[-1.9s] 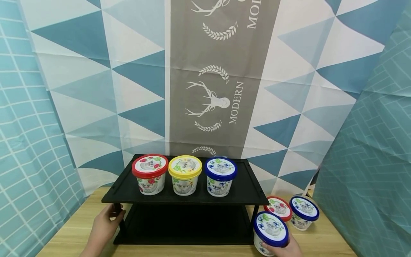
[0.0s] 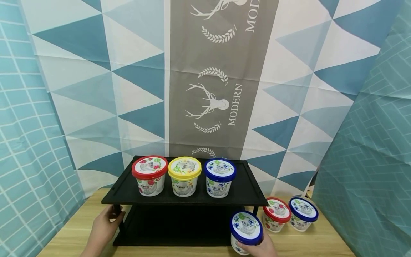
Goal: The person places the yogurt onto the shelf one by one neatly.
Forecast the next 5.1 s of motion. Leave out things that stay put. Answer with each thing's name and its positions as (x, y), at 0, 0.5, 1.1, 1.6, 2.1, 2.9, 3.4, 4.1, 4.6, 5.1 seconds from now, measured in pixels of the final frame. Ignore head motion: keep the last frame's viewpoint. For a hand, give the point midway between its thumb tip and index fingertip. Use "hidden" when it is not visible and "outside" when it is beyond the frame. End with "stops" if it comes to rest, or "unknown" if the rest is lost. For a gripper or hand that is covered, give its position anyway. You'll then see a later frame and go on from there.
yogurt tub with blue lid: (246, 232) (239, 230) (229, 228) (223, 226) (219, 225) (209, 222) (203, 221) (196, 220) (189, 219) (181, 217)
right hand: (244, 235) (236, 231) (227, 229) (221, 228) (217, 225) (207, 222) (199, 220) (192, 218) (185, 217) (177, 215)

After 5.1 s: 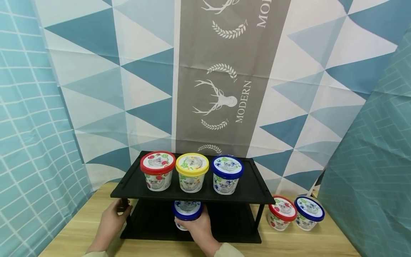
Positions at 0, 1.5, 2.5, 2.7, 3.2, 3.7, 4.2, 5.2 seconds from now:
yogurt tub with blue lid: (187, 213) (168, 210) (152, 212) (150, 212) stops
right hand: (184, 210) (164, 207) (147, 212) (145, 213) (145, 214) (149, 217) (170, 214) (211, 217)

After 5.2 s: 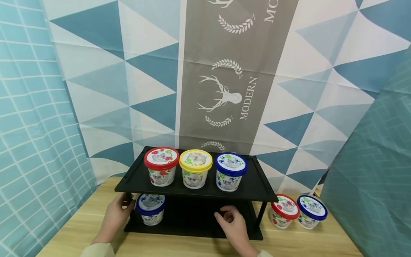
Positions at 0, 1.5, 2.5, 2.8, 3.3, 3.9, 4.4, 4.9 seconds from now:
yogurt tub with red lid: (283, 211) (283, 211) (283, 211) (284, 210) (284, 210) (289, 215) (290, 220) (286, 226)
right hand: (213, 213) (267, 222) (290, 217) (288, 216) (285, 213) (289, 218) (290, 224) (286, 228)

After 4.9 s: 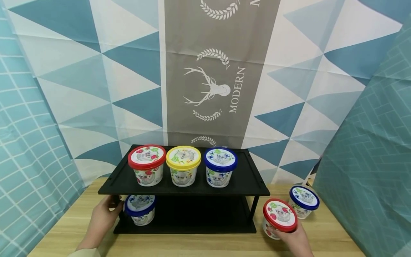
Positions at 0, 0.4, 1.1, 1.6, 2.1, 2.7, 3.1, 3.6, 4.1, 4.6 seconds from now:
yogurt tub with red lid: (279, 219) (276, 221) (262, 223) (254, 220) (247, 219) (242, 216) (238, 215) (233, 214) (228, 213) (226, 212)
right hand: (279, 221) (275, 224) (261, 226) (252, 222) (246, 221) (240, 218) (235, 217) (229, 214) (225, 212) (222, 212)

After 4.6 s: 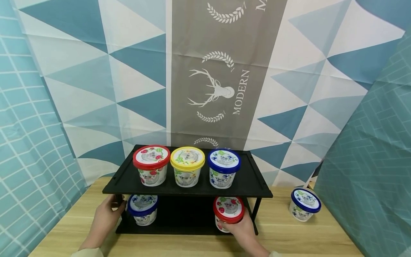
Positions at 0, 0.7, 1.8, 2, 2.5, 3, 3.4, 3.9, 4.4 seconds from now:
yogurt tub with red lid: (229, 213) (222, 211) (212, 210) (210, 210) (206, 210) (200, 208) (196, 207) (190, 207) (187, 208)
right hand: (225, 214) (219, 212) (208, 210) (206, 209) (202, 209) (196, 205) (191, 206) (186, 205) (183, 205)

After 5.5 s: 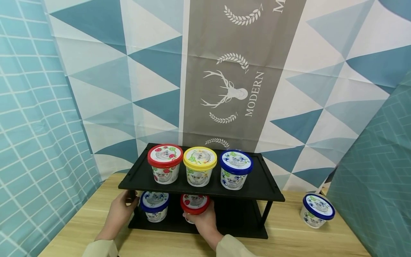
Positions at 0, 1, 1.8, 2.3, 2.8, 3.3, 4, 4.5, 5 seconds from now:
yogurt tub with red lid: (195, 206) (190, 206) (185, 207) stops
right hand: (190, 205) (185, 204) (180, 206) (180, 205) (181, 207) (181, 209) (181, 209) (184, 212) (202, 211)

